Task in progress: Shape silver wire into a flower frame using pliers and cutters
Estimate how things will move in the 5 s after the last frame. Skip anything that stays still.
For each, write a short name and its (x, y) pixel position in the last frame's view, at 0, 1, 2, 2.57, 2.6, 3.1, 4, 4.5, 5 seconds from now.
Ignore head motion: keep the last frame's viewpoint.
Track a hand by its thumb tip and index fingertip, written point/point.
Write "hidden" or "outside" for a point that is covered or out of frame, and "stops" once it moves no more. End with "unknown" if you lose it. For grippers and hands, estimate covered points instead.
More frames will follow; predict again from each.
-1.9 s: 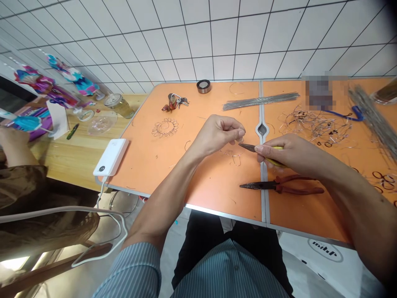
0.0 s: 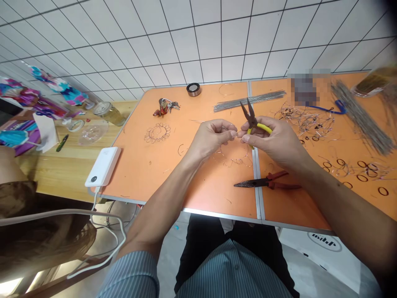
yellow-handled needle-nose pliers: (253, 123) (251, 126) (251, 125) (251, 125) (251, 125) (258, 127) (248, 130) stops
bent silver wire flower frame: (234, 149) (232, 148) (230, 146) (231, 146) (231, 146) (232, 144) (227, 144) stops
left hand: (240, 134)/(235, 133) (245, 124)/(236, 132) (242, 121)/(231, 128) (241, 122)/(230, 126) (240, 122)/(230, 126) (237, 122)/(227, 126) (239, 122)/(227, 125) (238, 125)/(229, 126) (233, 131)/(232, 125)
right hand: (236, 138)/(242, 131) (237, 134)/(242, 133) (243, 133)/(241, 131) (244, 135)/(243, 134) (244, 135)/(244, 134) (254, 131)/(252, 132) (261, 122)/(259, 134) (264, 122)/(265, 136) (265, 125)/(267, 140)

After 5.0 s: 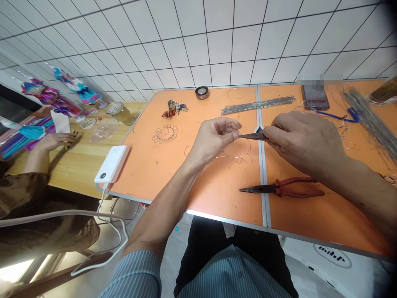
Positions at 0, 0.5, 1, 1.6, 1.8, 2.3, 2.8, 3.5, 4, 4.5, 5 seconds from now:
yellow-handled needle-nose pliers: (259, 136) (261, 135) (261, 134) (261, 135) (261, 136) (260, 137) (260, 139) (262, 141) (262, 141) (278, 127) (266, 130)
left hand: (243, 135)/(241, 129) (246, 125)/(239, 129) (247, 124)/(237, 130) (248, 125)/(237, 131) (248, 125)/(238, 131) (246, 124)/(237, 131) (246, 126)/(237, 132) (250, 129)/(240, 132) (251, 128)/(240, 133) (249, 127)/(240, 130) (254, 128)/(241, 133)
right hand: (274, 131)/(277, 146) (261, 135)/(265, 142) (262, 135)/(261, 138) (262, 136)/(260, 141) (261, 137)/(260, 140) (259, 138)/(259, 142) (259, 140)/(260, 143) (258, 144)/(258, 147) (258, 144)/(259, 147) (262, 138)/(263, 139) (252, 142)/(254, 139)

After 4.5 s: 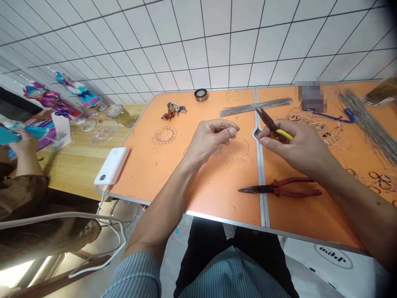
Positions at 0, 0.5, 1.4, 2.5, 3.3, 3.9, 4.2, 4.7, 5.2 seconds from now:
yellow-handled needle-nose pliers: (274, 128) (262, 131) (261, 132) (256, 137) (261, 135) (262, 134) stops
bent silver wire flower frame: (235, 149) (238, 151) (241, 153) (240, 154) (240, 155) (241, 155) (237, 152) stops
left hand: (246, 128)/(237, 132) (250, 129)/(238, 135) (247, 143)/(242, 137) (254, 129)/(242, 141) (246, 123)/(237, 135) (244, 138)/(237, 140) (237, 132)/(233, 133) (238, 133)/(235, 133) (242, 130)/(234, 134)
right hand: (258, 139)/(259, 140) (249, 143)/(251, 140) (250, 142)/(253, 143) (244, 145)/(250, 148) (249, 143)/(253, 145) (250, 137)/(252, 145) (251, 137)/(252, 144) (252, 139)/(254, 145) (252, 138)/(256, 144)

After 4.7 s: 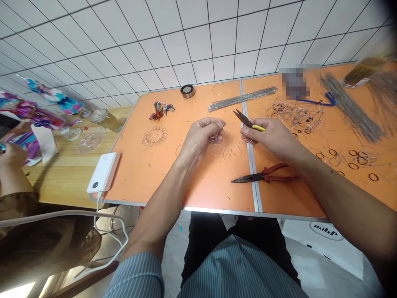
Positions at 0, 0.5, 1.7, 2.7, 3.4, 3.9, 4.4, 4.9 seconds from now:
yellow-handled needle-nose pliers: (249, 124) (251, 124) (258, 116) (246, 138) stops
bent silver wire flower frame: (227, 143) (228, 144) (227, 138) (221, 135) (228, 137) (231, 142) stops
left hand: (225, 125)/(223, 126) (228, 122)/(222, 127) (223, 118)/(216, 122) (219, 114)/(213, 119) (230, 122)/(223, 126) (234, 125)/(228, 129) (233, 126)/(228, 126) (233, 124)/(227, 130)
right hand: (239, 131)/(243, 136) (240, 129)/(244, 135) (248, 118)/(253, 131) (245, 136)/(243, 131) (249, 120)/(252, 126) (247, 123)/(250, 125) (249, 122)/(254, 122) (247, 124)/(250, 125)

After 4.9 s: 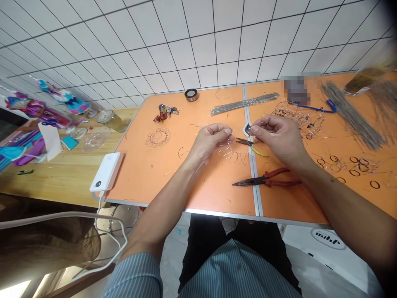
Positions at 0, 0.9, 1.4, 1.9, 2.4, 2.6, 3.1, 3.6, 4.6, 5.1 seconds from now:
bent silver wire flower frame: (233, 148) (231, 145) (229, 143) (202, 118) (184, 111) (182, 111) (181, 112) (180, 111) (227, 142) (230, 145)
short thin binding wire: hidden hidden hidden (213, 141) (213, 141) (213, 141) (213, 141) (208, 144) (246, 121) (245, 122)
left hand: (236, 128)/(229, 134) (233, 125)/(225, 133) (230, 121)/(222, 130) (182, 93)/(183, 106) (159, 90)/(164, 104) (159, 92)/(162, 104) (150, 89)/(158, 104) (152, 90)/(157, 105) (226, 119)/(219, 126) (236, 128)/(230, 132)
right hand: (249, 128)/(252, 130) (250, 125)/(256, 123) (251, 126)/(255, 125) (233, 138)/(229, 141) (211, 128)/(206, 130) (210, 132)/(205, 131) (220, 122)/(218, 128) (220, 150)/(219, 151) (250, 121)/(256, 129) (248, 121)/(251, 125)

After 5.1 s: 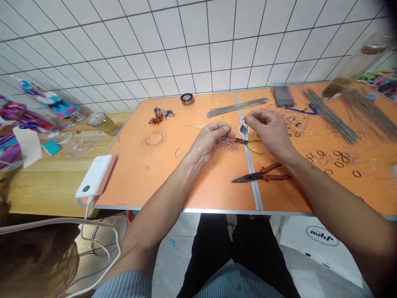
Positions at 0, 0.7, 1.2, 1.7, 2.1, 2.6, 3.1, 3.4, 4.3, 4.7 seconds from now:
bent silver wire flower frame: (228, 142) (230, 144) (228, 143) (226, 143) (229, 147) stops
short thin binding wire: (241, 122) (238, 126) (235, 127) (235, 127) (235, 133) (234, 135) (237, 130) stops
left hand: (233, 125)/(228, 130) (228, 123)/(225, 127) (227, 119)/(223, 126) (225, 117)/(223, 121) (235, 125)/(230, 130) (236, 129)/(232, 133) (237, 132)/(230, 129) (238, 132)/(230, 134) (237, 131)/(231, 133) (235, 131)/(230, 134)
right hand: (244, 119)/(247, 123) (244, 124)/(245, 128) (241, 126)/(243, 129) (241, 128)/(242, 129) (237, 134)/(239, 138) (234, 137)/(238, 140) (241, 129)/(243, 133) (242, 127)/(242, 130) (239, 132)/(240, 135) (239, 132)/(240, 135)

